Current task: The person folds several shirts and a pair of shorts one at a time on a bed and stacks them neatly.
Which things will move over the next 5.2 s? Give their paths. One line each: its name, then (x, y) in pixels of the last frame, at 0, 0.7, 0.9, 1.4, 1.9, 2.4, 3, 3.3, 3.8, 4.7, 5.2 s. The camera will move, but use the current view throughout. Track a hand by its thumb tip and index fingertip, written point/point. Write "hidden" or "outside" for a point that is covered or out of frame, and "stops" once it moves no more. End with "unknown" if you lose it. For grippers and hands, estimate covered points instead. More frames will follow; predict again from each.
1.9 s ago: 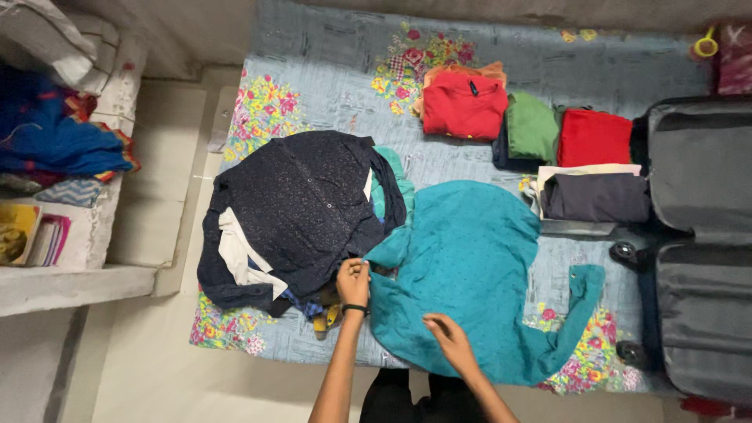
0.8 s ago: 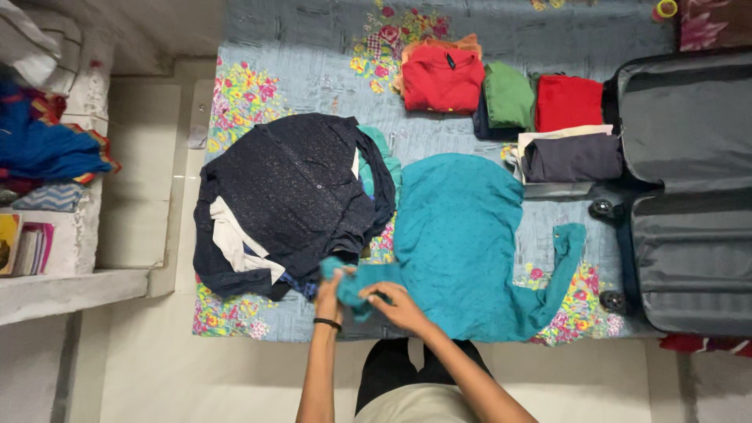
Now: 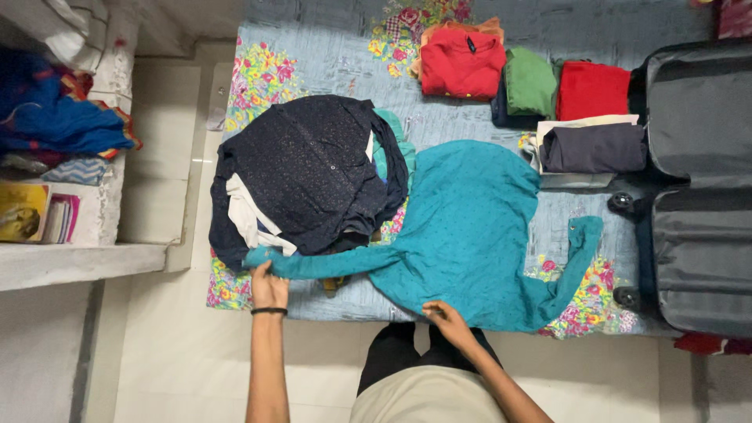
teal long-sleeved shirt: (465, 235) (467, 236) (462, 237) (462, 231) (465, 230) (467, 221) (463, 222) (480, 229) (483, 226) (493, 232) (472, 232)
left hand: (264, 260)/(262, 252) (254, 235)/(249, 230) (295, 246)/(292, 239) (430, 320)/(434, 315) (391, 304)/(384, 278) (444, 303)/(438, 277) (528, 324)/(527, 302) (527, 327)/(524, 309) (539, 333)/(536, 311) (490, 298)/(494, 301) (425, 287)/(423, 277)
right hand: (425, 310)/(421, 305) (426, 323)/(424, 319) (423, 318)/(421, 316) (436, 292)/(433, 299) (487, 307)/(488, 302) (550, 302)/(544, 302) (604, 228)/(606, 228) (659, 249)/(650, 241) (740, 306)/(738, 301) (514, 309)/(514, 303) (478, 314)/(474, 308)

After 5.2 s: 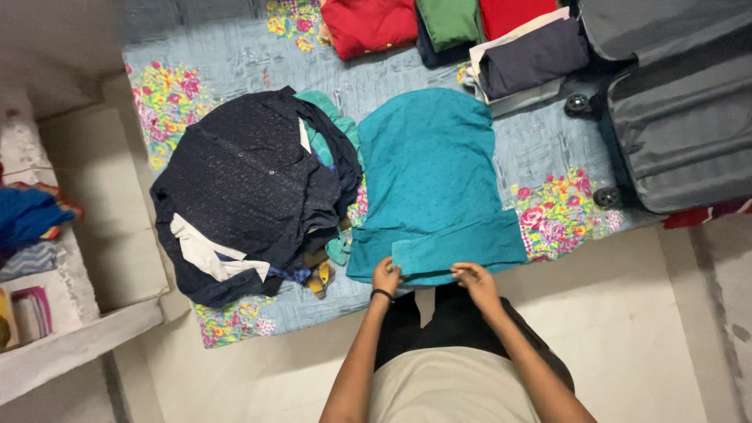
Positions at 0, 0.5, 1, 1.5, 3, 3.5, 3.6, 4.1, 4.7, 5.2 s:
teal long-sleeved shirt: (430, 190) (431, 183) (427, 187) (435, 224) (432, 170) (434, 167) (433, 164) (436, 170) (436, 176) (434, 166)
left hand: (402, 259)/(398, 249) (374, 268)/(342, 260) (369, 260)/(364, 261) (369, 299)/(362, 297) (391, 140)/(385, 138) (380, 132)/(377, 129) (376, 133)/(370, 124) (372, 156)/(341, 148) (342, 168)/(346, 165) (385, 181)/(360, 174)
right hand: (457, 270)/(453, 265) (501, 252)/(519, 255) (506, 243)/(505, 241) (522, 285)/(527, 280) (484, 120)/(486, 120) (474, 124)/(477, 120) (476, 125)/(477, 114) (503, 166)/(519, 158) (511, 153)/(513, 154) (494, 173)/(519, 153)

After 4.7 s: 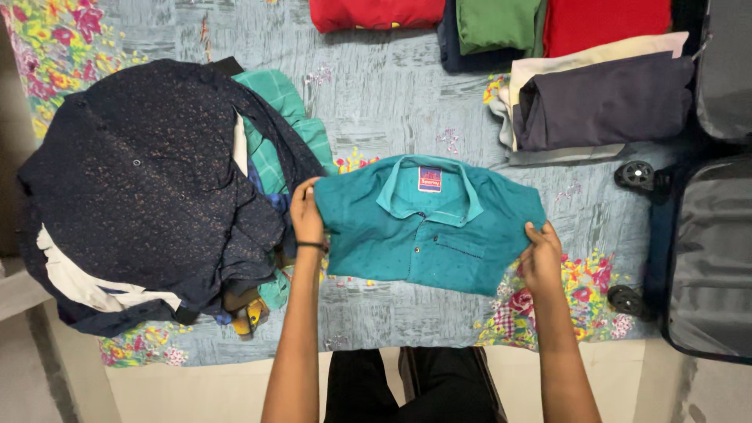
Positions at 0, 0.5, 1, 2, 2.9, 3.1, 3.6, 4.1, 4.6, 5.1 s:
teal long-sleeved shirt: (425, 228) (424, 227) (418, 252) (433, 266) (450, 265) (453, 271) (455, 277) (456, 280) (458, 272) (447, 265)
left hand: (308, 187)/(316, 180) (355, 240)/(324, 222) (341, 306)/(338, 304) (443, 229)/(434, 221) (383, 298)/(382, 273) (404, 292)/(381, 247) (417, 265)/(416, 247) (429, 244)/(425, 230) (447, 288)/(454, 257) (410, 307)/(376, 298)
right hand: (528, 221)/(530, 222) (498, 247)/(538, 234) (491, 306)/(495, 297) (437, 313)/(434, 305) (460, 340)/(466, 330) (476, 330)/(485, 316) (491, 331)/(491, 318) (499, 314)/(502, 309) (466, 307)/(475, 281) (487, 282)/(515, 256)

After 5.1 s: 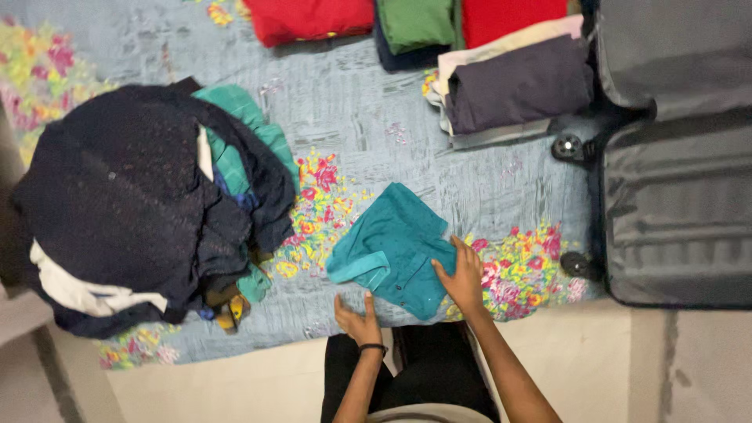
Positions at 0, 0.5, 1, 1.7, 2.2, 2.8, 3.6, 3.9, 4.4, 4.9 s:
teal long-sleeved shirt: (397, 250) (390, 256) (388, 206) (411, 253) (435, 258) (513, 89) (512, 71) (519, 77) (509, 100) (509, 100)
left hand: (371, 293)/(341, 289) (374, 279)/(369, 274) (359, 255)/(351, 243) (379, 269)/(358, 257) (387, 269)/(390, 260) (473, 110)/(438, 80) (486, 80)/(485, 45) (505, 91)/(487, 48) (344, 293)/(314, 266) (244, 302)/(211, 278)
right hand: (433, 261)/(454, 235) (407, 233)/(417, 219) (436, 225)/(432, 203) (432, 259)/(443, 252) (463, 273)/(466, 256) (561, 101)/(621, 61) (527, 66)/(537, 26) (532, 72)/(545, 32) (445, 243)/(465, 208) (347, 287)/(343, 248)

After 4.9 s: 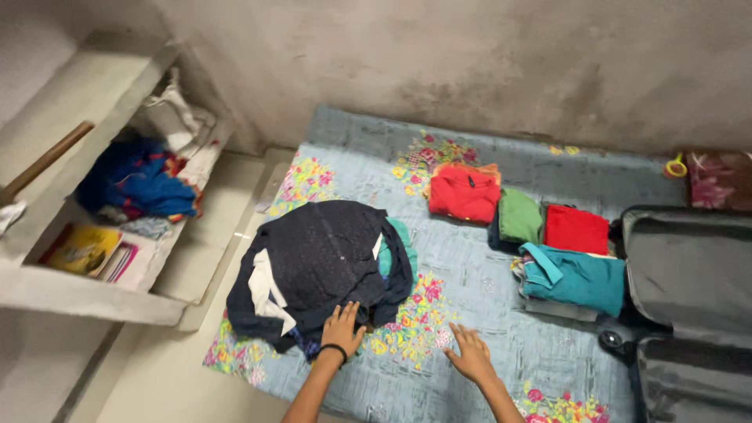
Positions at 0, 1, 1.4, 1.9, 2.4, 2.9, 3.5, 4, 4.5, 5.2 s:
navy speckled shirt: (320, 264) (330, 260) (320, 251) (325, 274) (354, 300) (353, 310) (344, 361) (357, 357) (459, 325) (487, 275)
left hand: (364, 327)/(355, 299) (346, 314)/(331, 295) (324, 293)/(320, 294) (334, 352)/(336, 354) (298, 284)/(283, 264) (301, 292)/(300, 277) (248, 358)/(268, 348) (298, 317)/(321, 307) (418, 240)/(429, 224) (396, 281)/(402, 274)
right hand: (441, 347)/(449, 318) (396, 334)/(410, 304) (361, 323)/(371, 315) (353, 326)/(360, 311) (369, 379)/(380, 358) (372, 360)/(378, 346) (374, 357)/(370, 344) outside/(415, 415) (636, 358)/(636, 350) (636, 404)/(638, 389)

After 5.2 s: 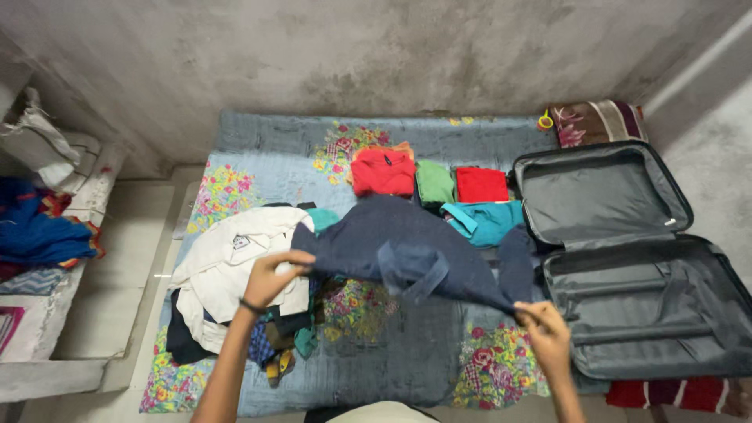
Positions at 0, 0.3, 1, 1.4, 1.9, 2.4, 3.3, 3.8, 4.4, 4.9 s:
navy speckled shirt: (399, 247) (396, 273) (392, 307) (392, 307) (392, 307) (395, 307) (397, 280) (397, 280) (394, 268) (395, 272)
left hand: (303, 272)/(307, 263) (303, 331)/(305, 325) (289, 412)/(290, 412) (355, 376)/(358, 349) (365, 333)/(362, 326) (392, 218)/(380, 204) (388, 273)/(385, 254) (385, 304)/(386, 284) (371, 227)/(367, 210) (387, 241)/(383, 223)
right hand: (520, 316)/(518, 304) (468, 367)/(466, 357) outside (410, 363)/(409, 337) (430, 336)/(431, 332) (444, 249)/(444, 256) (426, 261)/(428, 247) (407, 287)/(403, 272) (423, 234)/(424, 222) (411, 244)/(413, 230)

